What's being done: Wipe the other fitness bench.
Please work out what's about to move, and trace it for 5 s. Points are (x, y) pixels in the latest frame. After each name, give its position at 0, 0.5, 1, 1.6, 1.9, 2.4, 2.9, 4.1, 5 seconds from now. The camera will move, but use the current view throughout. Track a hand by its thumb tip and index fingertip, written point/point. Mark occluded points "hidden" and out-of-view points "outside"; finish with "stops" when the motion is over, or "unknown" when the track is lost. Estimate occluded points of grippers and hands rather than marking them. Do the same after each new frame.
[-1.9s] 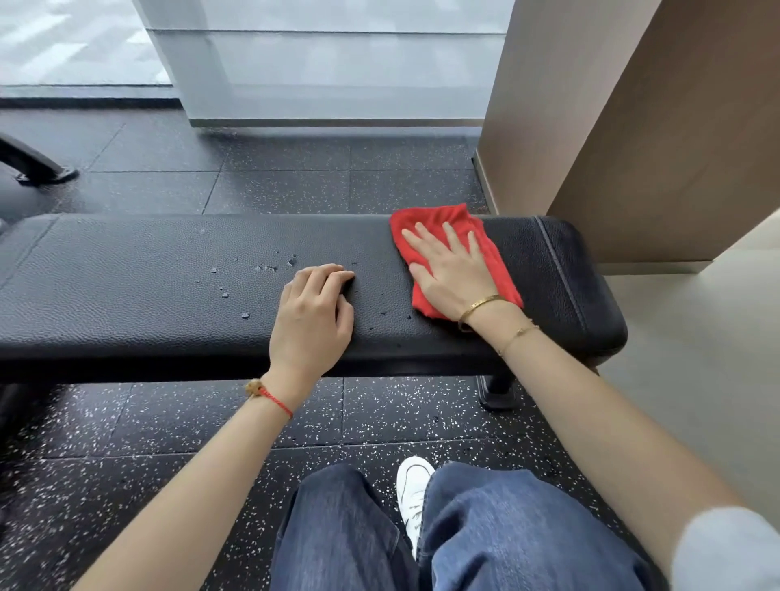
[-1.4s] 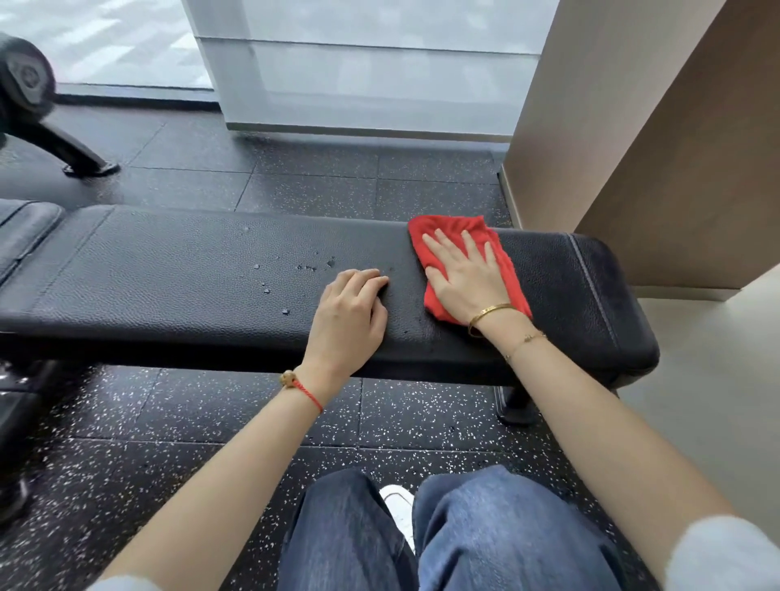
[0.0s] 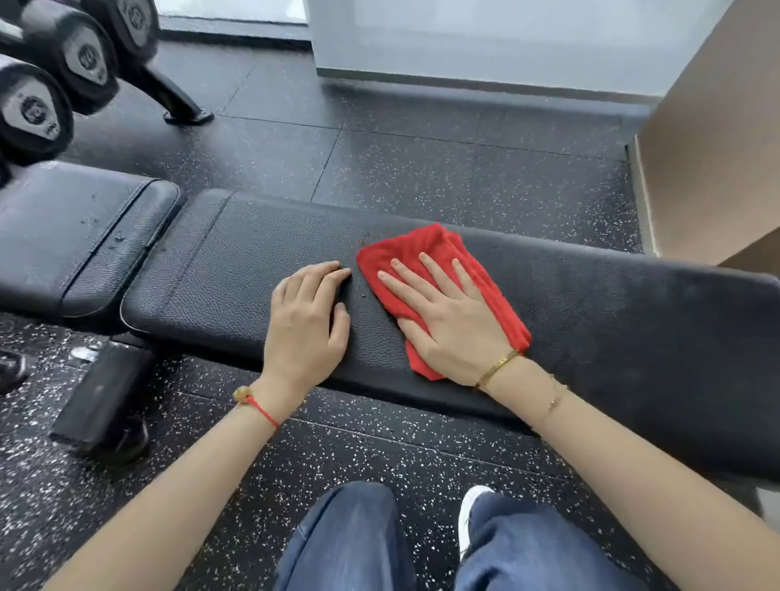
red cleaning cloth: (440, 299) (419, 312) (472, 335) (533, 348) (606, 372) (717, 415) (693, 329) (621, 383) (768, 427)
left hand: (339, 305)/(344, 273) (331, 304)/(338, 277) (330, 307)/(338, 279) (332, 307)/(338, 279) (368, 308)/(377, 282) (451, 331)/(462, 306) stops
right hand: (403, 319)/(385, 274) (374, 319)/(370, 270) (426, 329)/(431, 282) (483, 336)/(494, 288) (562, 360)/(577, 312) (671, 394)/(695, 349) (639, 309)/(653, 268) (576, 367)/(590, 318) (715, 397)/(742, 355)

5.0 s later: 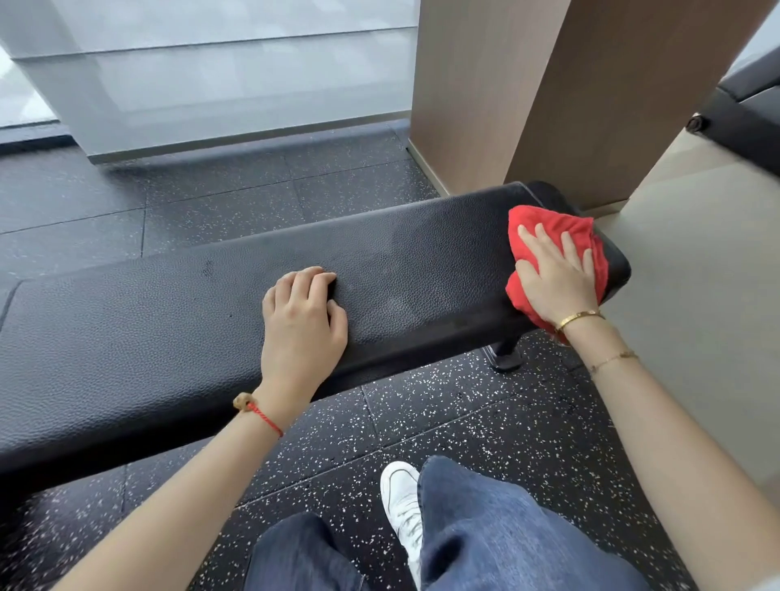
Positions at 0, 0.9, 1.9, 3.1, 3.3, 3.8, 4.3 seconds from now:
red cleaning cloth: (556, 264) (426, 278) (280, 258) (331, 254) (237, 301) (329, 270) (392, 281)
left hand: (328, 306)/(327, 284) (318, 308)/(322, 288) (133, 348)/(129, 324) stops
right hand: (522, 262)/(522, 228) (393, 294)/(373, 255) (236, 269)/(221, 235) (287, 264)/(280, 228) (192, 325)/(168, 284) (286, 283)/(274, 243) (361, 292)/(345, 251)

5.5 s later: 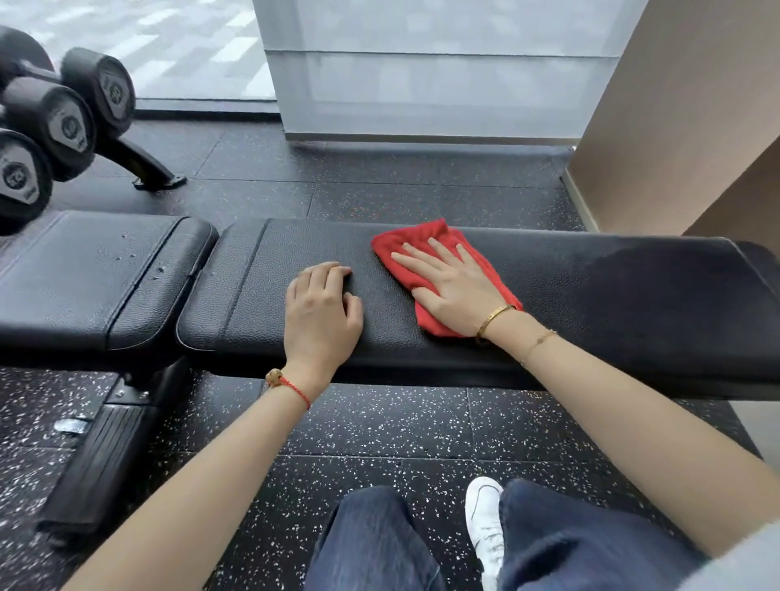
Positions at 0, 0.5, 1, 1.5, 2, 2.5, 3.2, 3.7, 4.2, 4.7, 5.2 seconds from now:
red cleaning cloth: (442, 277) (434, 288) (485, 299) (620, 304) (690, 343) (746, 294) (717, 266) (671, 293) (492, 294) (559, 300) (558, 299)
left hand: (346, 296)/(343, 274) (345, 295)/(345, 275) (346, 297)/(344, 277) (458, 294)/(455, 267) (556, 302)/(557, 278) (562, 308)/(556, 292) (563, 307)/(558, 291) (519, 313)/(528, 300) (347, 294)/(352, 274) (324, 298)/(326, 281) (326, 299)/(325, 282)
right hand: (415, 288)/(396, 252) (402, 303)/(382, 263) (443, 308)/(434, 264) (582, 299)/(586, 263) (652, 334)/(661, 293) (701, 278)/(708, 250) (674, 252)/(675, 228) (635, 286)/(632, 251) (454, 306)/(440, 264) (520, 298)/(515, 257) (520, 298)/(515, 257)

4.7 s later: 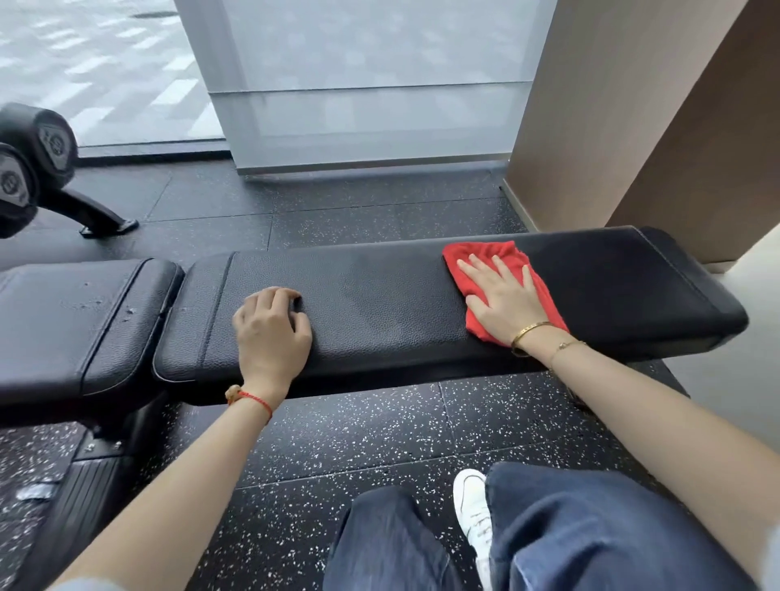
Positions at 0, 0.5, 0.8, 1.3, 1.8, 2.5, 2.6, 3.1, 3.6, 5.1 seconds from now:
red cleaning cloth: (502, 292) (501, 291) (475, 276) (413, 293) (358, 283) (369, 310) (366, 308) (285, 268) (313, 268) (144, 306)
left hand: (294, 317)/(294, 302) (296, 318)/(294, 302) (298, 316)/(296, 302) (295, 315)/(297, 300) (292, 315)/(295, 300) (255, 319)/(260, 305) (254, 321)/(256, 306) (252, 319)/(255, 301) (247, 319)/(251, 303) outside
right hand: (469, 295)/(460, 260) (469, 294)/(460, 260) (445, 281)/(433, 249) (389, 311)/(364, 277) (323, 294)/(306, 261) (331, 304)/(336, 270) (328, 303)/(334, 268) (264, 278)/(240, 252) (282, 277)/(267, 248) (117, 332)/(74, 309)

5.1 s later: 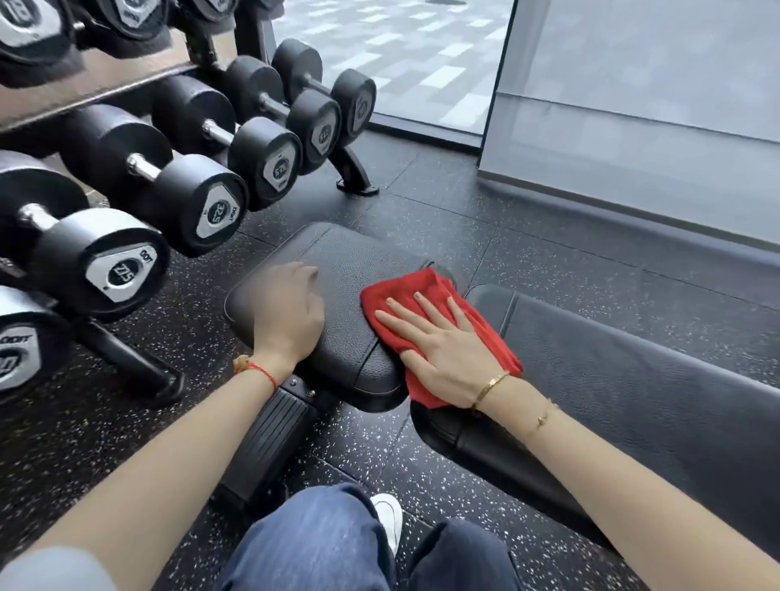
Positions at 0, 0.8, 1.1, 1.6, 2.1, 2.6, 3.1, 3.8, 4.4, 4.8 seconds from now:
red cleaning cloth: (435, 333) (428, 281) (397, 291) (395, 291) (403, 282) (371, 270) (364, 282) (401, 284) (400, 287) (358, 264)
left hand: (312, 296)/(313, 273) (314, 295)/(313, 273) (313, 296)/(313, 272) (314, 295)/(313, 272) (314, 295)/(313, 272) (272, 299)/(276, 273) (260, 305)/(260, 285) (275, 300)/(268, 281) (301, 293)/(299, 272) (302, 291)/(299, 271)
right hand: (403, 348)/(379, 308) (396, 280)/(386, 249) (366, 301)/(349, 265) (360, 297)/(349, 261) (365, 285)/(356, 251) (336, 272)/(326, 242) (333, 292)/(319, 257) (369, 288)/(362, 253) (368, 291)/(359, 257) (331, 274)/(313, 243)

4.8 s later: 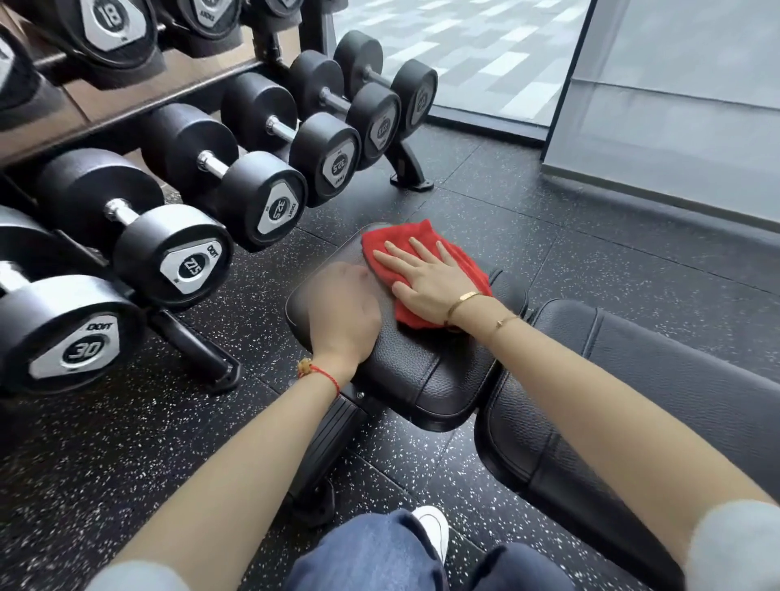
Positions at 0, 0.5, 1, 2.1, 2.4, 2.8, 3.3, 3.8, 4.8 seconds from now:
red cleaning cloth: (422, 272) (443, 290) (570, 384) (639, 432) (760, 432) outside (730, 464) outside outside
left hand: (363, 299)/(361, 276) (364, 299)/(361, 276) (429, 311)/(433, 288) (475, 335)/(475, 308) (515, 355)/(520, 332) (588, 392)/(596, 369) (589, 399)/(594, 370) (588, 399)/(594, 367) (751, 486)/(743, 442)
right hand: (394, 281)/(376, 248) (409, 298)/(397, 261) (525, 389)/(513, 338) (582, 428)/(586, 367) (692, 409)/(710, 358) (706, 507)/(721, 435) (661, 447)/(672, 386) outside outside

